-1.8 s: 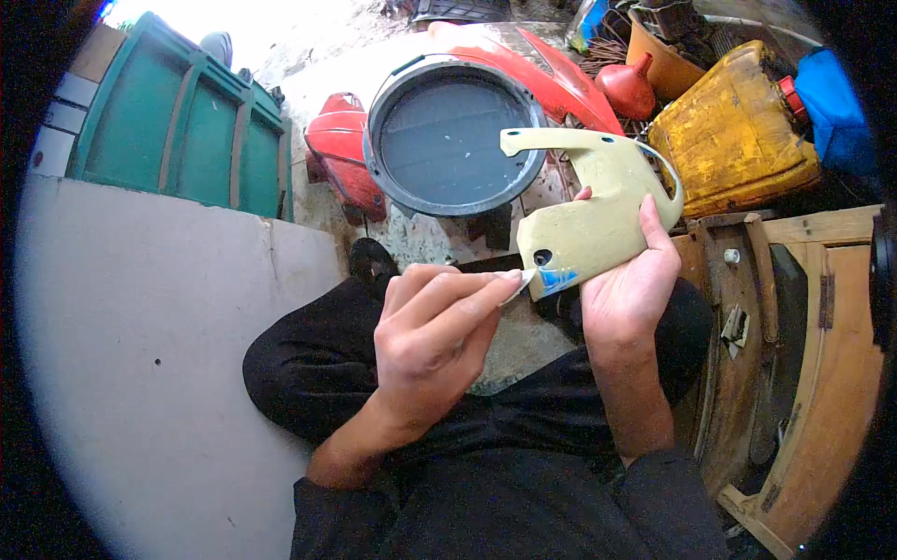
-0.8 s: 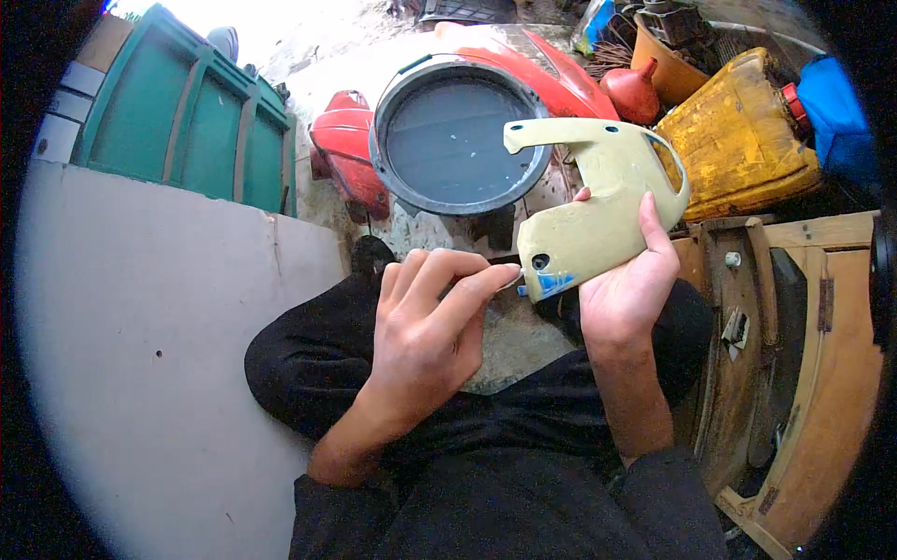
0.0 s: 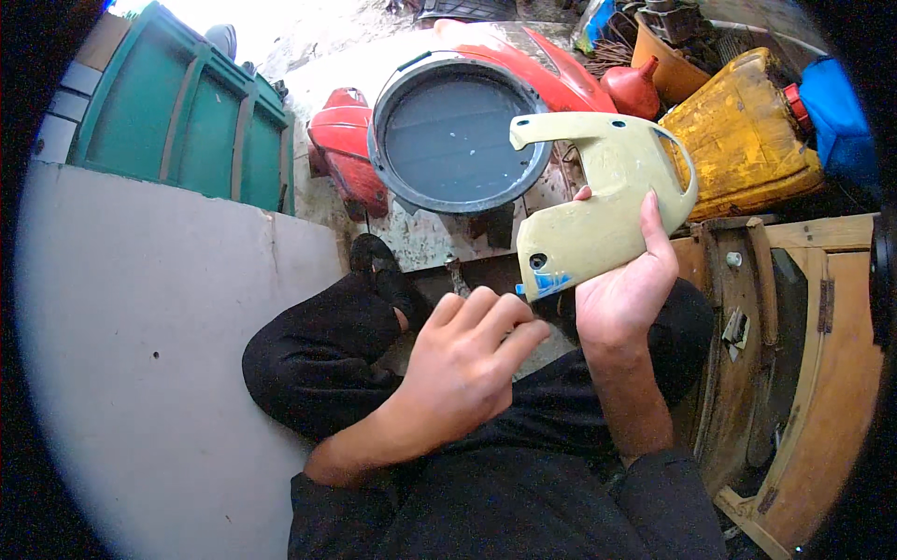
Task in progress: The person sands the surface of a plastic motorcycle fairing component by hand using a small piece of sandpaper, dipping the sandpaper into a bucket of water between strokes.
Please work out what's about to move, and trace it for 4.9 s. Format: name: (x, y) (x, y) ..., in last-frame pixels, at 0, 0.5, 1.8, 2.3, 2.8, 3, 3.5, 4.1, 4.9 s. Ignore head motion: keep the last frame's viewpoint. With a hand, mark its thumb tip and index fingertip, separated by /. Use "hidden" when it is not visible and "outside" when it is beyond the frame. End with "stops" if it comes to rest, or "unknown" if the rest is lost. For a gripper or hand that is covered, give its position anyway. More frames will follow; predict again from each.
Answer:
small reddish-brown sandpaper piece: (505, 285) (490, 272) (505, 291) (488, 277) (533, 308) (490, 279) (528, 301) (489, 259) (508, 260)
left hand: (506, 353)/(533, 329) (483, 280)/(498, 261) (475, 313)/(499, 292) (501, 333)/(521, 309) (492, 329)/(512, 307) (504, 332)/(525, 308) (482, 314)/(511, 294) (490, 276)/(496, 245) (498, 283)/(508, 252)
right hand: (660, 195)/(629, 167) (657, 194)/(623, 166) (652, 183)/(621, 158) (637, 180)/(605, 157) (640, 178)/(606, 155) (641, 179)/(607, 156) (646, 182)/(613, 155) (654, 182)/(620, 152) (655, 185)/(621, 156)

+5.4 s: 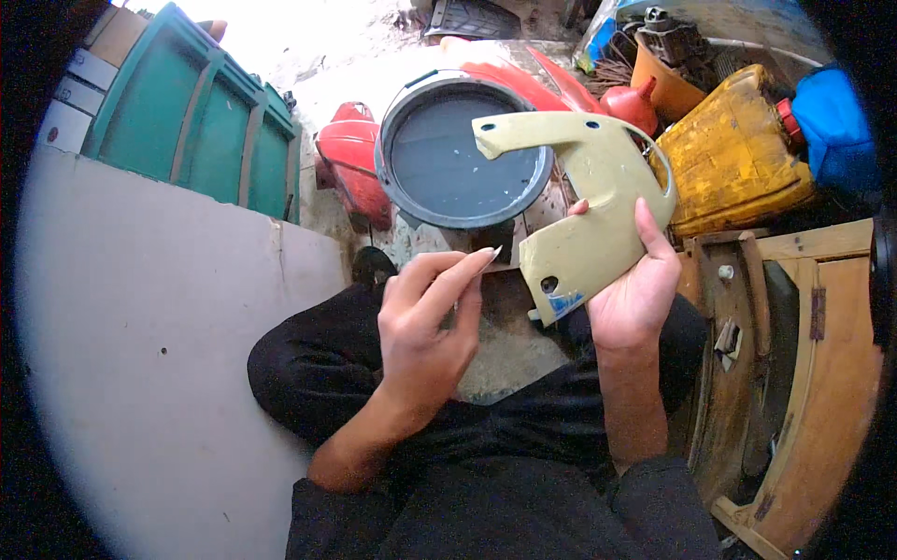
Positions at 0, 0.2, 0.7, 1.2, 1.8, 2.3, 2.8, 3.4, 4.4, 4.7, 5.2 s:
olive-beige plastic fairing panel: (611, 200) (599, 202) (604, 204) (607, 202) (622, 189) (583, 118) (566, 124) (522, 129) (589, 135) (588, 138) (573, 151)
small reddish-brown sandpaper piece: (492, 256) (501, 265) (504, 279) (502, 272) (524, 291) (477, 290) (439, 226) (376, 151) (360, 236) (393, 248) (430, 262)
left hand: (474, 284)/(485, 251) (470, 290)/(493, 261) (478, 315)/(506, 283) (478, 300)/(496, 275) (516, 310)/(529, 287) (470, 301)/(479, 287) (440, 224)/(445, 220) (371, 158)/(385, 141) (339, 227)/(344, 223) (391, 258)/(392, 257) (434, 265)/(428, 258)
right hand: (650, 202)/(615, 173) (640, 202)/(608, 176) (642, 206)/(608, 182) (646, 203)/(612, 178) (654, 196)/(623, 167) (643, 103)/(592, 94) (610, 140)/(595, 112) (542, 173)/(546, 130) (640, 142)/(609, 117) (647, 137)/(615, 118) (631, 141)/(607, 125)

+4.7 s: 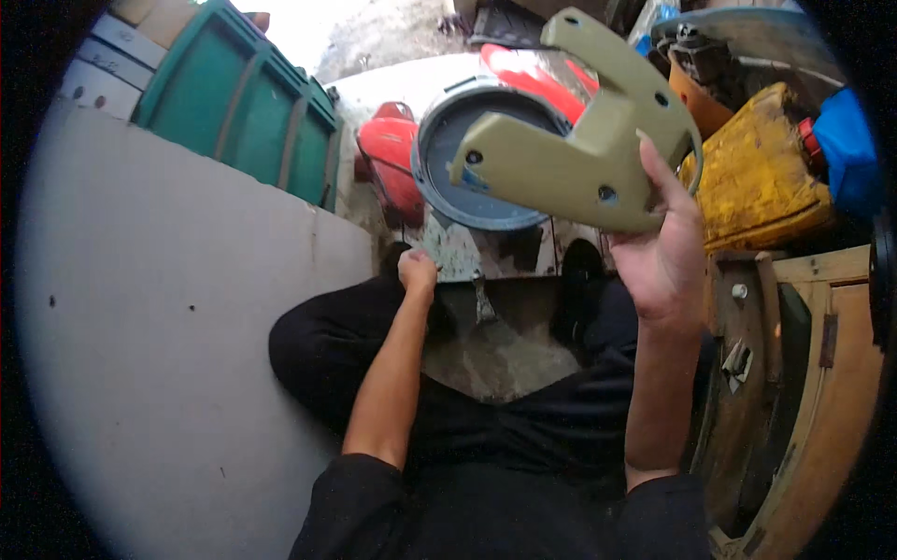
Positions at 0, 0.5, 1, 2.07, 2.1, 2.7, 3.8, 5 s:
olive-beige plastic fairing panel: (605, 147) (593, 159) (588, 163) (589, 169) (588, 169) hidden (585, 169) (610, 158)
small reddish-brown sandpaper piece: (424, 243) (459, 261) (456, 268) (464, 269) (463, 269) (463, 270) (462, 267) (412, 190)
left hand: (422, 253)/(422, 253) (463, 264)/(458, 258) (460, 270)/(454, 265) (467, 272)/(461, 266) (468, 271)/(462, 266) (468, 273)/(463, 266) (463, 262)/(462, 260) (413, 201)/(403, 178)
right hand: (660, 148)/(633, 129) (646, 151)/(626, 136) (641, 157)/(619, 140) stops

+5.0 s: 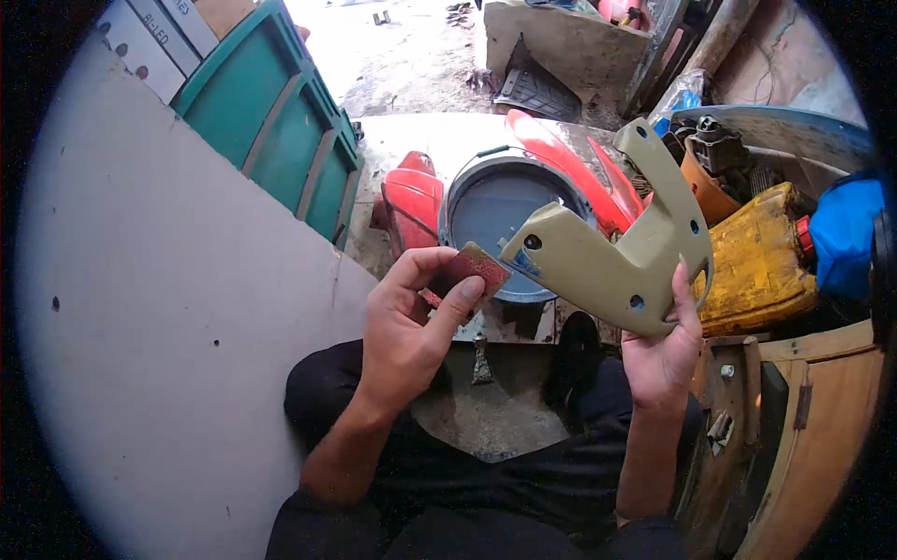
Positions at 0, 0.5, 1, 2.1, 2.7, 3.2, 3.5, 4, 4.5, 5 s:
olive-beige plastic fairing panel: (639, 259) (626, 264) (628, 267) (629, 276) (627, 277) (625, 277) (626, 273) (623, 275) stops
small reddish-brown sandpaper piece: (475, 272) (470, 269) (468, 289) (487, 282) (487, 281) (502, 291) (474, 284) (469, 274) (491, 276) (501, 287)
left hand: (477, 284)/(465, 257) (472, 280)/(462, 258) (476, 293)/(466, 276) (481, 291)/(489, 269) (474, 290)/(487, 269) (485, 301)/(500, 284) (475, 290)/(480, 280) (470, 284)/(475, 263) (475, 291)/(488, 270) (480, 302)/(497, 275)
right hand: (690, 271)/(671, 248) (678, 277)/(657, 252) (682, 279)/(661, 253) (681, 298)/(662, 263) (676, 300)/(660, 265) (672, 301)/(656, 266) (675, 293)/(660, 266) (671, 290)/(654, 264) unknown

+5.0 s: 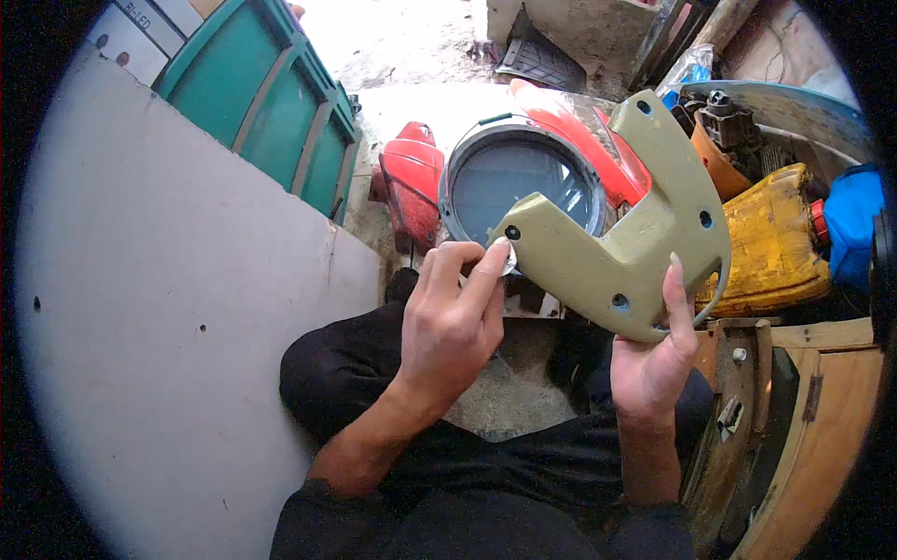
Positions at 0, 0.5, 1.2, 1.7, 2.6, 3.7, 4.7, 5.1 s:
olive-beige plastic fairing panel: (635, 249) (638, 246) (635, 251) (631, 259) (637, 255) (626, 257) (658, 241) (652, 242)
small reddish-brown sandpaper piece: (507, 259) (530, 294) (489, 247) (493, 257) (520, 273) (498, 253) (527, 272) (494, 232)
left hand: (484, 275)/(503, 245) (504, 298)/(529, 283) (474, 257)/(486, 240) (483, 264)/(494, 253) (494, 292)/(513, 254) (494, 266)/(498, 247) (506, 287)/(525, 268) (489, 248)/(488, 228)
right hand: (685, 270)/(669, 241) (686, 261)/(680, 236) (682, 271)/(677, 237) (668, 292)/(680, 250) (686, 270)/(672, 247) (669, 285)/(672, 254) (705, 260)/(692, 238) (696, 258)/(686, 235)

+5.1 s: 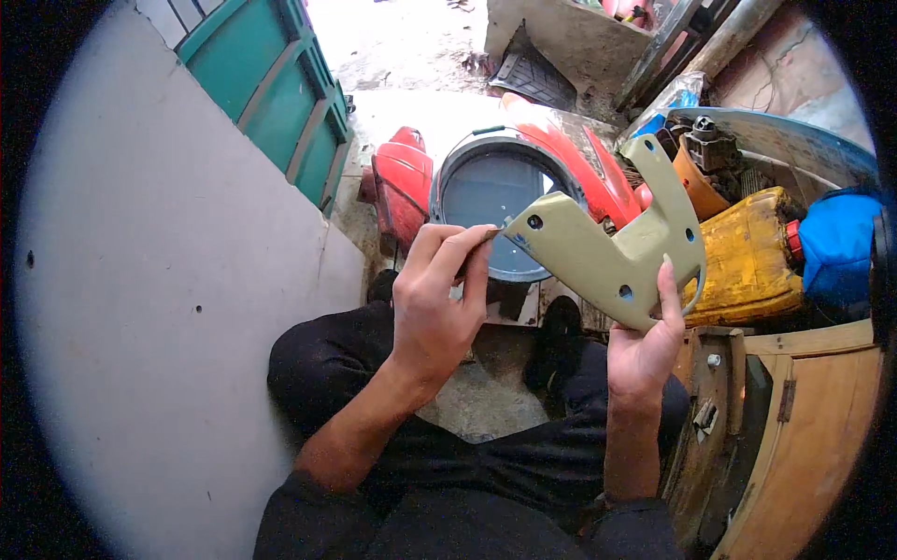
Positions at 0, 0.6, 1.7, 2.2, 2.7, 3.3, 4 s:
olive-beige plastic fairing panel: (635, 252) (656, 250) (687, 268) (686, 279) (654, 280) (643, 285) (641, 286)
small reddish-brown sandpaper piece: (493, 234) (559, 299) (388, 230) (421, 305) (441, 291) (448, 303) (447, 307)
left hand: (487, 248)/(488, 229) (549, 307)/(565, 290) (397, 232)/(391, 228) (427, 307)/(420, 301) (446, 292)/(438, 290) (451, 305)/(434, 308) (450, 308)/(434, 312)
right hand: (676, 267)/(666, 247) (692, 269)/(681, 249) (732, 298)/(709, 272) (732, 301)/(710, 277) (703, 292)/(686, 272) (698, 294)/(673, 272) (695, 292)/(672, 271)

